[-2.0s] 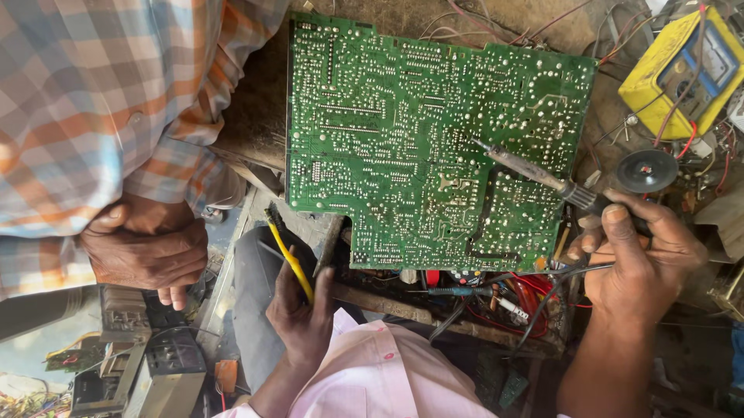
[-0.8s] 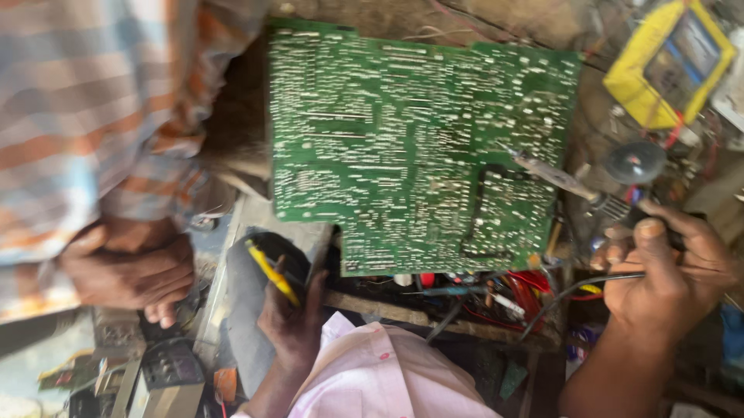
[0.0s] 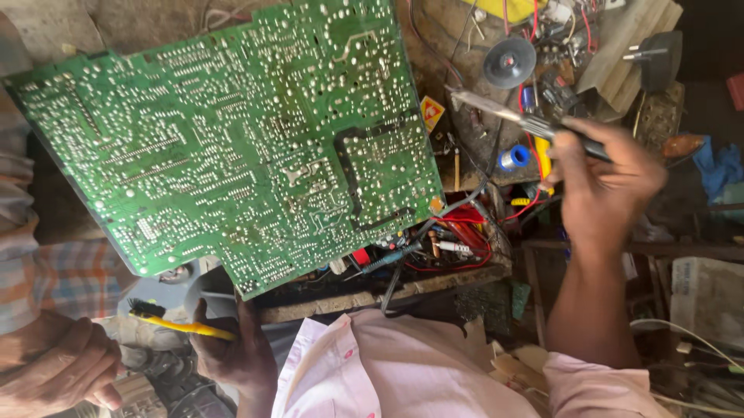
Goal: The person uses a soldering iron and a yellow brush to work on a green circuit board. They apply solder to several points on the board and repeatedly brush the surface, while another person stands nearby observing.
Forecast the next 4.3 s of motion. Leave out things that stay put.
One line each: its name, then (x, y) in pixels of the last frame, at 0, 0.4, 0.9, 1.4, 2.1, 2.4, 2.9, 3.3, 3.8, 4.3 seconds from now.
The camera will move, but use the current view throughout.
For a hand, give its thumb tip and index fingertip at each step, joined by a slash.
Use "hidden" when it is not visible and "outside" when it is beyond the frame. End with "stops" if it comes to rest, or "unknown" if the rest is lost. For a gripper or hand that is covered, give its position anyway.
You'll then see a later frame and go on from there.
soldering iron with black handle: (525, 121) (495, 101) (484, 98) (475, 91) (586, 152) (636, 182) (629, 194) (663, 211) (691, 243) outside
yellow brush: (186, 327) (177, 330) (174, 328) (173, 327) (158, 334) (207, 360) (360, 267) (314, 272) stops
blue solder wire spool: (514, 158) (514, 158) (514, 158) (514, 158) (514, 158) (514, 158) (514, 158) (514, 158) (519, 165) (463, 248)
left hand: (244, 297)/(205, 301) (236, 298)/(200, 306) (230, 297)/(191, 303) (222, 298)/(181, 303) (216, 299)/(172, 310) (229, 342)/(216, 337) (339, 309)/(347, 271) (449, 302)/(474, 265) (533, 204)/(557, 163) (486, 315)/(493, 262)
right hand: (564, 136)/(567, 128) (522, 110)/(526, 101) (500, 105)/(508, 91) (494, 96)/(499, 83) (631, 174)/(624, 177) (680, 214)/(675, 214) (671, 227)/(669, 223) (699, 246)/(693, 238) (724, 277)/(720, 272) outside/(713, 274)

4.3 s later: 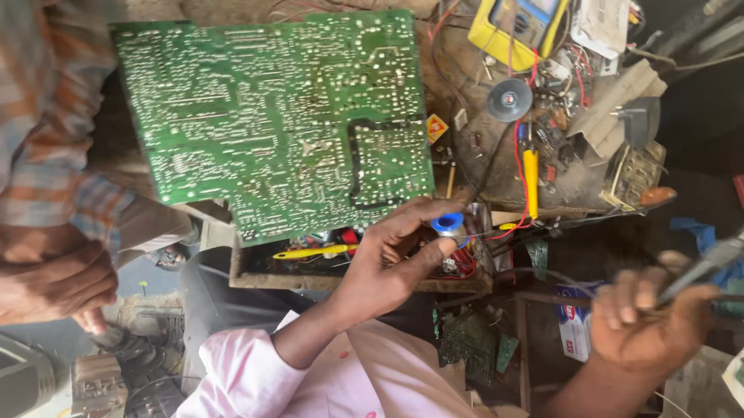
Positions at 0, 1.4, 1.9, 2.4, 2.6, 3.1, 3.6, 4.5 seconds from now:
soldering iron with black handle: (711, 260) (545, 222) (519, 249) (496, 249) (493, 249) (491, 252) stops
blue solder wire spool: (450, 229) hidden (362, 236) (368, 241) (368, 242) (370, 244) stops
left hand: (452, 246)/(464, 204) (399, 257)/(401, 254) (350, 222)/(355, 213) (361, 230)/(365, 222) (361, 231)/(364, 223) (362, 237)/(365, 226) stops
right hand: (710, 299)/(665, 276) (496, 264)/(516, 257) (537, 268)/(545, 257) (513, 272)/(521, 254) (510, 272)/(517, 253) (508, 273)/(517, 258) (506, 274)/(516, 259) (506, 277)/(510, 257)

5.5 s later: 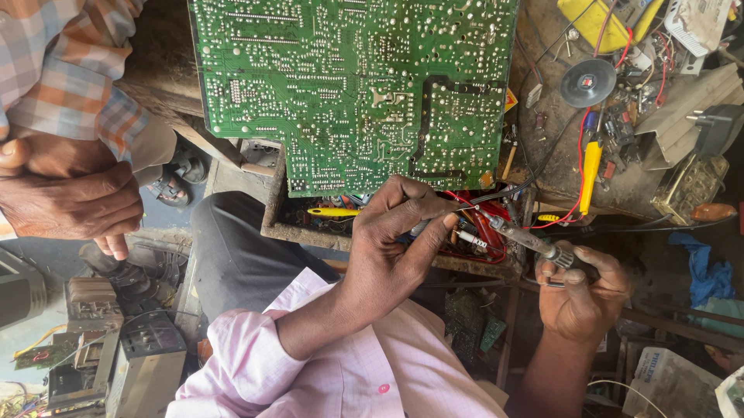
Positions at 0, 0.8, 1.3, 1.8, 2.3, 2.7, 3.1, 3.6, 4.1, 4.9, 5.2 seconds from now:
soldering iron with black handle: (553, 252) (597, 225) (618, 235) (642, 242) (619, 271) (603, 264) (600, 264) (648, 265) (668, 278) (660, 259) (657, 253)
blue solder wire spool: (418, 226) (287, 180) (190, 178) (454, 198) (477, 192) (472, 195) (471, 197) (498, 183) (524, 172) (558, 156) (558, 156)
left hand: (451, 221)/(454, 214) (313, 152)/(306, 140) (199, 117)/(188, 85) (472, 222)/(506, 188) (537, 212)/(551, 193) (536, 213)/(551, 194) (536, 215)/(551, 197) (554, 210)/(568, 169) (571, 187)/(609, 160) (335, 233)/(331, 224) (374, 231)/(384, 207)
right hand: (572, 278)/(578, 257) (611, 256)/(616, 254) (631, 262)/(632, 260) (652, 276)/(659, 265) (635, 297)/(649, 287) (619, 290)/(632, 278) (616, 288)/(628, 276) (662, 296)/(669, 288) (675, 306)/(687, 297) (671, 286)/(659, 284) (650, 294)/(648, 299)

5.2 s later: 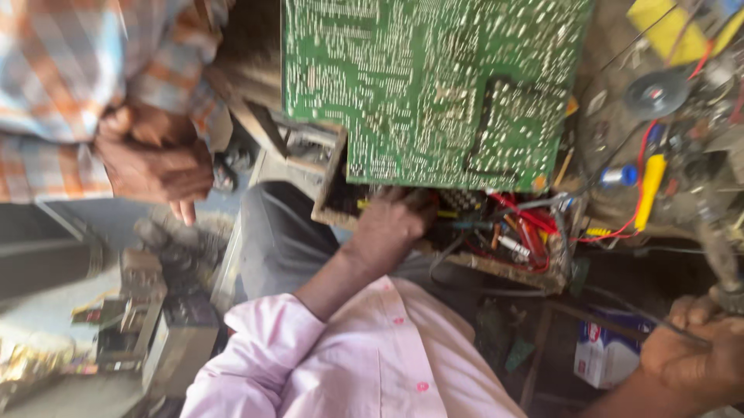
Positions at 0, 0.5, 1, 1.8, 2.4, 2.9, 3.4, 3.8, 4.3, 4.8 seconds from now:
soldering iron with black handle: (728, 281) (720, 268) (688, 187) (644, 108) (576, 56) (561, 51) (561, 51) (572, 33) (571, 25) (573, 17)
yellow brush: (407, 209) (438, 234) (280, 167) (301, 151) (302, 150) (304, 147) stops
left hand: (420, 227)/(433, 203) (399, 241)/(417, 214) (296, 174)/(281, 165) (306, 151)/(307, 149) (301, 148)/(300, 139) stops
right hand: (716, 325)/(713, 331) (725, 311)/(713, 324) (730, 224)/(727, 223) (683, 131)/(690, 111) (617, 69)/(622, 58) (598, 57)/(602, 51) (596, 62)/(611, 44) (614, 39)/(625, 16) (612, 30)/(623, 4) (607, 20)/outside

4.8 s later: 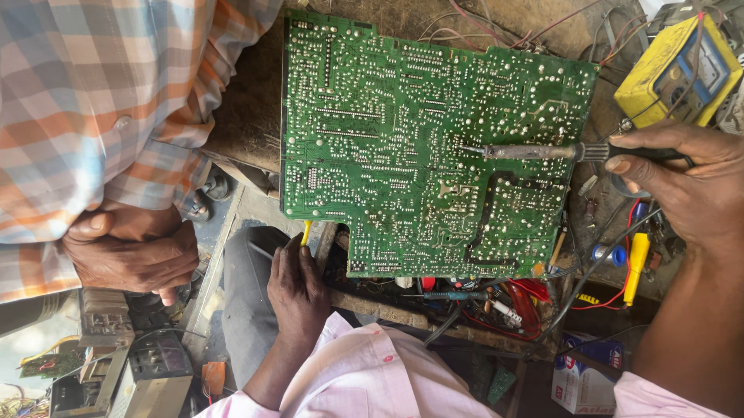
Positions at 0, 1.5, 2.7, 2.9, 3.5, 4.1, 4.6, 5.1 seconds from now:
soldering iron with black handle: (578, 152) (588, 177) (579, 188) (674, 206) (585, 190) (570, 183) (574, 180) (582, 161)
yellow brush: (305, 240) (358, 227) (469, 190) (457, 168) (407, 225) (352, 224) (351, 225) (399, 208)
left hand: (303, 250)/(300, 235) (359, 280)/(357, 237) (456, 242)/(464, 195) (457, 218)/(454, 200) (402, 269)/(398, 222) (355, 267)/(341, 226) (355, 267)/(341, 226) (399, 250)/(389, 199)
right hand: (611, 162)/(621, 140) (618, 188)/(632, 166) (621, 213)/(635, 192) (715, 234)/(725, 229) (624, 203)/(639, 191) (605, 196)/(616, 190) (607, 192)/(624, 181) (610, 172)/(631, 152)

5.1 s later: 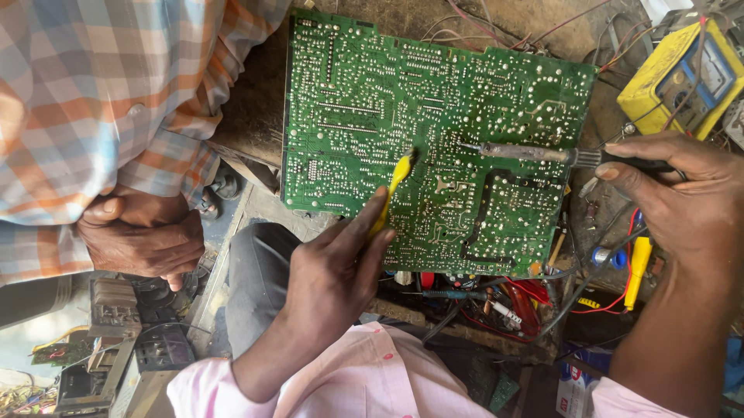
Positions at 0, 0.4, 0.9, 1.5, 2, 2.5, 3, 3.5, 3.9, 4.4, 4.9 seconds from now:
soldering iron with black handle: (572, 157) (576, 160) (567, 183) (561, 198) (636, 203) (563, 192) (554, 191) (561, 186) (559, 183) (555, 191) (552, 199)
yellow brush: (388, 195) (429, 172) (449, 169) (451, 177) (446, 172) (385, 218) (385, 214) (385, 212) (388, 213) (414, 197) (452, 165)
left hand: (387, 236)/(378, 186) (426, 219)/(422, 167) (437, 217)/(438, 163) (415, 241)/(436, 177) (444, 235)/(431, 248) (378, 259)/(377, 213) (376, 256)/(374, 210) (378, 253)/(374, 209) (380, 255)/(376, 210) (406, 238)/(403, 190) (417, 231)/(434, 167)
right hand: (599, 168)/(620, 147) (606, 168)/(625, 145) (599, 196)/(617, 179) (591, 222)/(611, 207) (662, 245)/(678, 233) (596, 213)/(606, 203) (584, 211)/(595, 203) (584, 204)/(606, 185) (586, 200)/(604, 182) (578, 208)/(597, 196) (577, 224)/(596, 211)

